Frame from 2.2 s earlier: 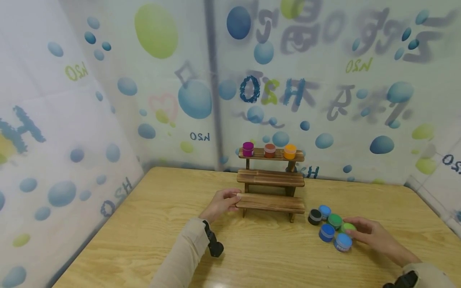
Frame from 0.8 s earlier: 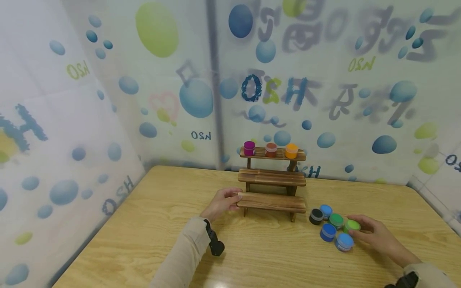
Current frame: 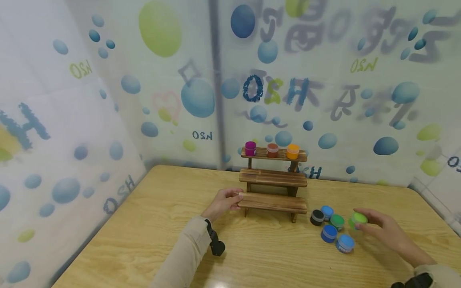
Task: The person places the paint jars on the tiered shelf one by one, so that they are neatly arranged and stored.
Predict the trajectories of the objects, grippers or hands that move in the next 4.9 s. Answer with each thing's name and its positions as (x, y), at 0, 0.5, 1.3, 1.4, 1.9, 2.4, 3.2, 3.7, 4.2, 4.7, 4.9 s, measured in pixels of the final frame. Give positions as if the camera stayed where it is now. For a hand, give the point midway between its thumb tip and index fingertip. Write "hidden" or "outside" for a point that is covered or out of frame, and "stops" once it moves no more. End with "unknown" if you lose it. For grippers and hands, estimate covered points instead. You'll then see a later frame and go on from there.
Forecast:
lime green paint jar: (358, 221) (347, 212) (295, 192) (288, 189) (261, 179) (253, 174) stops
right hand: (351, 216) (339, 206) (288, 189) (282, 186) (255, 176) (246, 171) (244, 171) (244, 171) (244, 170) (247, 170) (249, 171)

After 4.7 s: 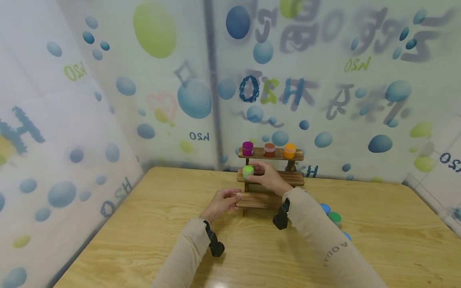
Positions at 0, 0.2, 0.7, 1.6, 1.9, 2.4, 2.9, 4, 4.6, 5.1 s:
dark green paint jar: (335, 219) (335, 219) (335, 219) (335, 219) (335, 219) (334, 219) (334, 218) (337, 216) (332, 202) (310, 192)
right hand: (244, 170) (247, 171) (271, 178) (331, 203) (336, 210) (332, 216) (329, 216) (330, 213) (326, 197) (304, 188)

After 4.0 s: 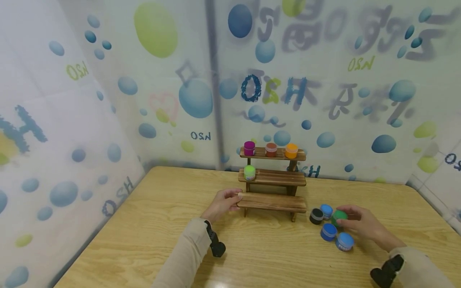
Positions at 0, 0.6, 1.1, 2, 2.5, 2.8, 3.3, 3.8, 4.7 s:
dark green paint jar: (339, 218) (334, 203) (313, 193) (274, 177) (270, 174) stops
right hand: (333, 214) (328, 198) (306, 188) (267, 175) (263, 171) (263, 171) (263, 171) (264, 172) (273, 172)

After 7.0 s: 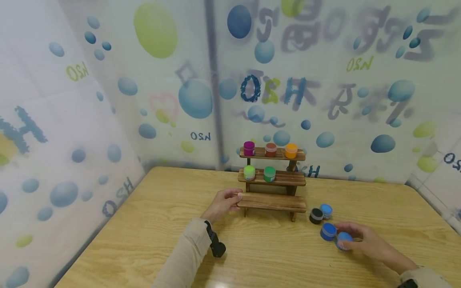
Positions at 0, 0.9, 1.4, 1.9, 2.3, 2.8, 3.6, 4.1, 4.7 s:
light blue paint jar: (344, 240) (344, 241) (346, 239) (350, 232) (345, 218) (330, 205) (302, 183) (295, 176) (293, 175)
right hand: (332, 232) (336, 237) (337, 235) (340, 226) (337, 213) (320, 199) (294, 180) (287, 173) (285, 173)

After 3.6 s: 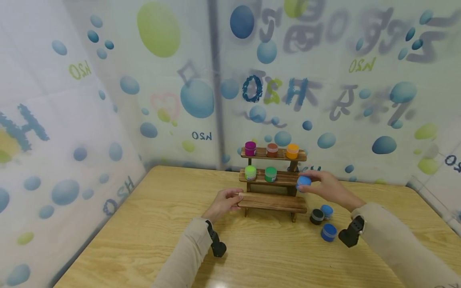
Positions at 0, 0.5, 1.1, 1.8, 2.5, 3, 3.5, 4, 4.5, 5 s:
light blue paint jar: (303, 184) (296, 176) stops
right hand: (296, 181) (288, 173) (286, 173) (285, 174) (285, 175) (286, 173) (297, 173) (314, 185) (324, 199) (324, 207)

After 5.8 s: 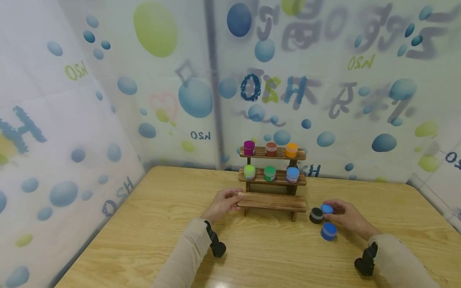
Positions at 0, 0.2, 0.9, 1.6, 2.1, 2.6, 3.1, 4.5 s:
sky blue paint jar: (327, 210) (327, 211) (330, 211) (320, 204) (290, 206) (261, 203) (251, 198) (248, 197)
right hand: (320, 209) (319, 209) (323, 207) (314, 200) (285, 203) (255, 201) (245, 196) (242, 195)

